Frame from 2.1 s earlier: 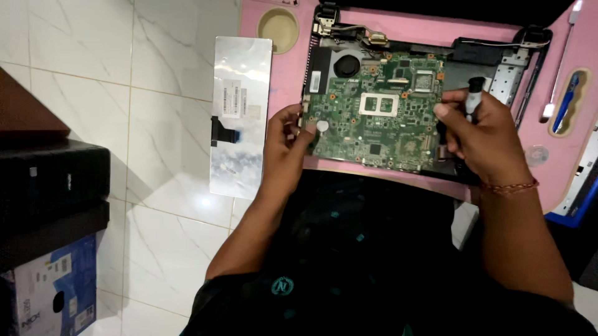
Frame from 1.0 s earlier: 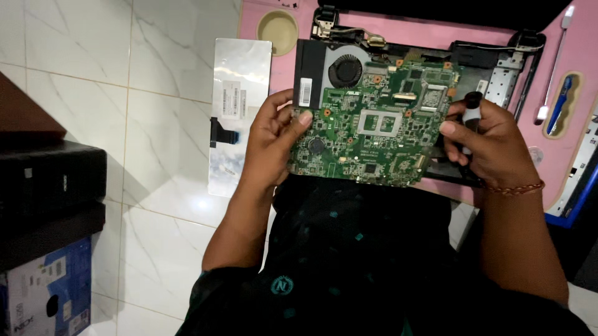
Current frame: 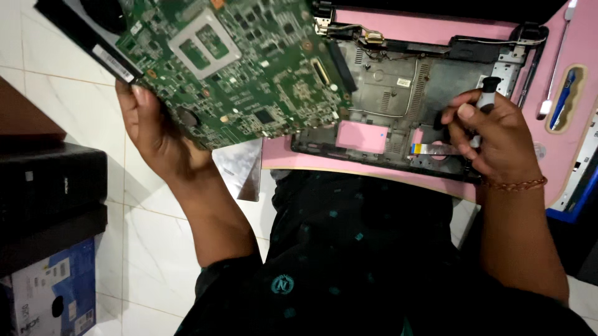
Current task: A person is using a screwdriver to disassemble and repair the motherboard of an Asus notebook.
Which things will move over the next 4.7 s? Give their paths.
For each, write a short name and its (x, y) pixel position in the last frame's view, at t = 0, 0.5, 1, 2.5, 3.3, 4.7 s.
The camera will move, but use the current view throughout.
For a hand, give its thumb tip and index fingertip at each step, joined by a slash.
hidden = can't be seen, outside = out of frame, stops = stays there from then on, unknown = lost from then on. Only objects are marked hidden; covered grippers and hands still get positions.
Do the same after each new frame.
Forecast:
green laptop motherboard: (217, 61) (383, 75) (445, 155) (399, 87) (386, 90) (393, 87)
black and white screwdriver: (484, 105) (479, 115) (515, 93) (537, 110) (542, 118) (496, 103)
left hand: (143, 90)/(129, 63) (271, 124)/(229, 107) (385, 209)/(392, 222) (336, 113)/(336, 92) (339, 103)/(325, 82) (378, 136)/(359, 101)
right hand: (460, 109)/(454, 106) (465, 128)/(451, 103) (506, 124)/(485, 78) (508, 107)/(515, 87) (532, 110)/(532, 90) (503, 98)/(560, 68)

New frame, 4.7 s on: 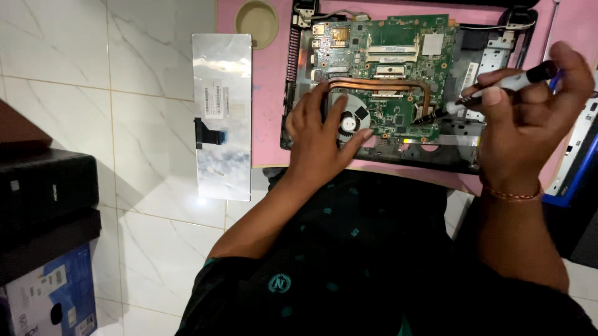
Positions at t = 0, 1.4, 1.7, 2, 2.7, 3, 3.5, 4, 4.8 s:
black and white screwdriver: (486, 93) (478, 109) (394, 119) (391, 116) (399, 110) (468, 96) (506, 111) (513, 108) (477, 121)
left hand: (368, 131)/(347, 96) (371, 138)/(358, 101) (368, 138)/(350, 100) (370, 136)/(345, 95) (370, 138)/(347, 95) (371, 137)/(365, 102) (369, 138)/(373, 110) (370, 137)/(374, 106) (371, 137)/(376, 106)
right hand: (493, 88)/(550, 55) (464, 103)/(487, 57) (381, 125)/(384, 106) (386, 120)/(380, 107) (394, 120)/(386, 101) (447, 109)/(453, 69) (482, 115)/(525, 75) (503, 106)/(557, 84) (461, 126)/(492, 114)

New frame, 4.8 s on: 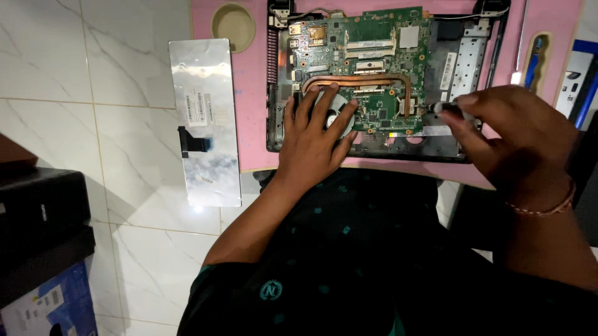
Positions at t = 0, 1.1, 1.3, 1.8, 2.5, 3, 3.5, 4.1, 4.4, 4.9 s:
black and white screwdriver: (454, 110) (465, 106) (472, 102) (474, 105) (475, 111) (462, 112) (469, 119) (469, 115) (470, 115) (471, 109)
left hand: (354, 133)/(356, 102) (353, 134)/(355, 103) (354, 135)/(354, 102) (348, 137)/(353, 105) (360, 139)/(352, 104) (408, 140)/(410, 100) (415, 118)/(412, 111) (418, 117)/(414, 108) (419, 119)/(419, 105) (419, 117)/(419, 104)
right hand: (440, 116)/(468, 102) (462, 112)/(475, 98) (482, 108)/(499, 74) (488, 97)/(512, 71) (479, 113)/(470, 95) (472, 117)/(483, 95) (456, 130)/(477, 112) (456, 119)/(478, 105) (458, 118)/(489, 89) (469, 111)/(483, 88)

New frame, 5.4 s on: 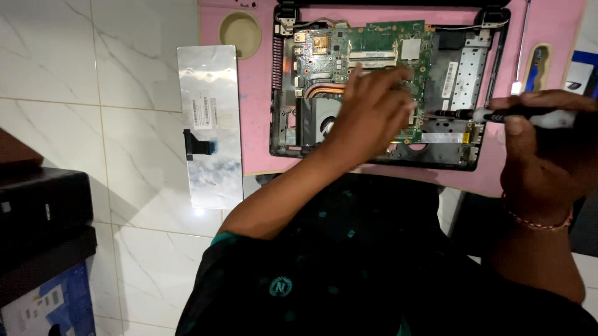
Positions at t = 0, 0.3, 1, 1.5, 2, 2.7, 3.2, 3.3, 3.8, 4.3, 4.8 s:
black and white screwdriver: (514, 116) (488, 119) (474, 120) (478, 121) (470, 116) (466, 113) (460, 99) (459, 99) (454, 98) (428, 102) (428, 100)
left hand: (412, 113)/(411, 107) (354, 90)/(353, 85) unknown
right hand: (512, 118)/(569, 96) (488, 121)/(557, 93) (471, 122)/(512, 97) (473, 122)/(531, 96) (463, 115)/(479, 97) (453, 114)/(479, 96) (456, 99)/(494, 79) (451, 99)/(489, 78) (446, 98)/(483, 79) (416, 100)/(434, 92) (416, 98)/(426, 85)

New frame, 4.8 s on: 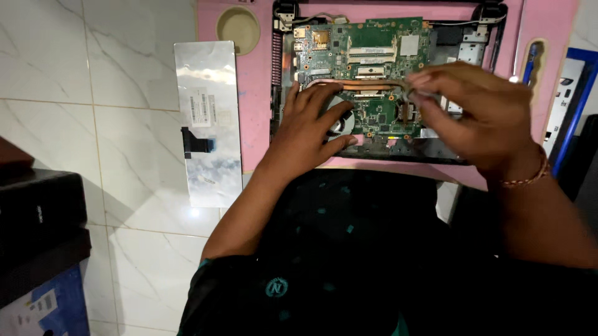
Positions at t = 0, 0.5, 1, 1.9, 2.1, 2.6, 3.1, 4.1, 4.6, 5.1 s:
black and white screwdriver: (422, 95) (424, 85) (429, 90) (437, 84) (437, 85) (431, 90) (430, 95) (434, 90) (435, 90) (433, 97)
left hand: (355, 140)/(352, 105) (358, 138)/(355, 104) (394, 113)/(393, 101) (399, 105)/(395, 95) (397, 106)/(395, 95) (397, 106)/(396, 95) (400, 107)/(395, 98) (399, 108)/(398, 96) (399, 108)/(396, 96) (399, 108)/(394, 98)
right hand: (411, 93)/(420, 80) (414, 83)/(423, 67) (434, 90)/(435, 64) (430, 86)/(444, 57) (438, 89)/(445, 57) (437, 91)/(447, 61) (429, 97)/(441, 75) (430, 100)/(464, 53) (424, 96)/(450, 67) (425, 105)/(458, 73)

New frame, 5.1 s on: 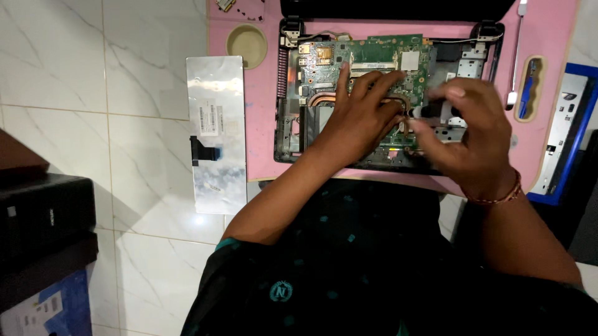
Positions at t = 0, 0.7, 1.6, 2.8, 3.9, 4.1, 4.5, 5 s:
black and white screwdriver: (432, 110) (475, 81) (472, 79) (439, 93) (411, 108) (414, 105) stops
left hand: (401, 120)/(396, 110) (397, 110)/(392, 107) (234, 24)/(241, 4) (352, 142)/(331, 98) (352, 141)/(332, 99) (352, 142)/(333, 100) (359, 137)/(345, 98) (391, 120)/(388, 107)
right hand: (425, 117)/(455, 88) (492, 63)/(544, 35) (483, 64)/(532, 37) (434, 92)/(455, 73) (412, 117)/(409, 104) (408, 114)/(413, 92) (417, 110)/(413, 96) (411, 111)/(413, 90)

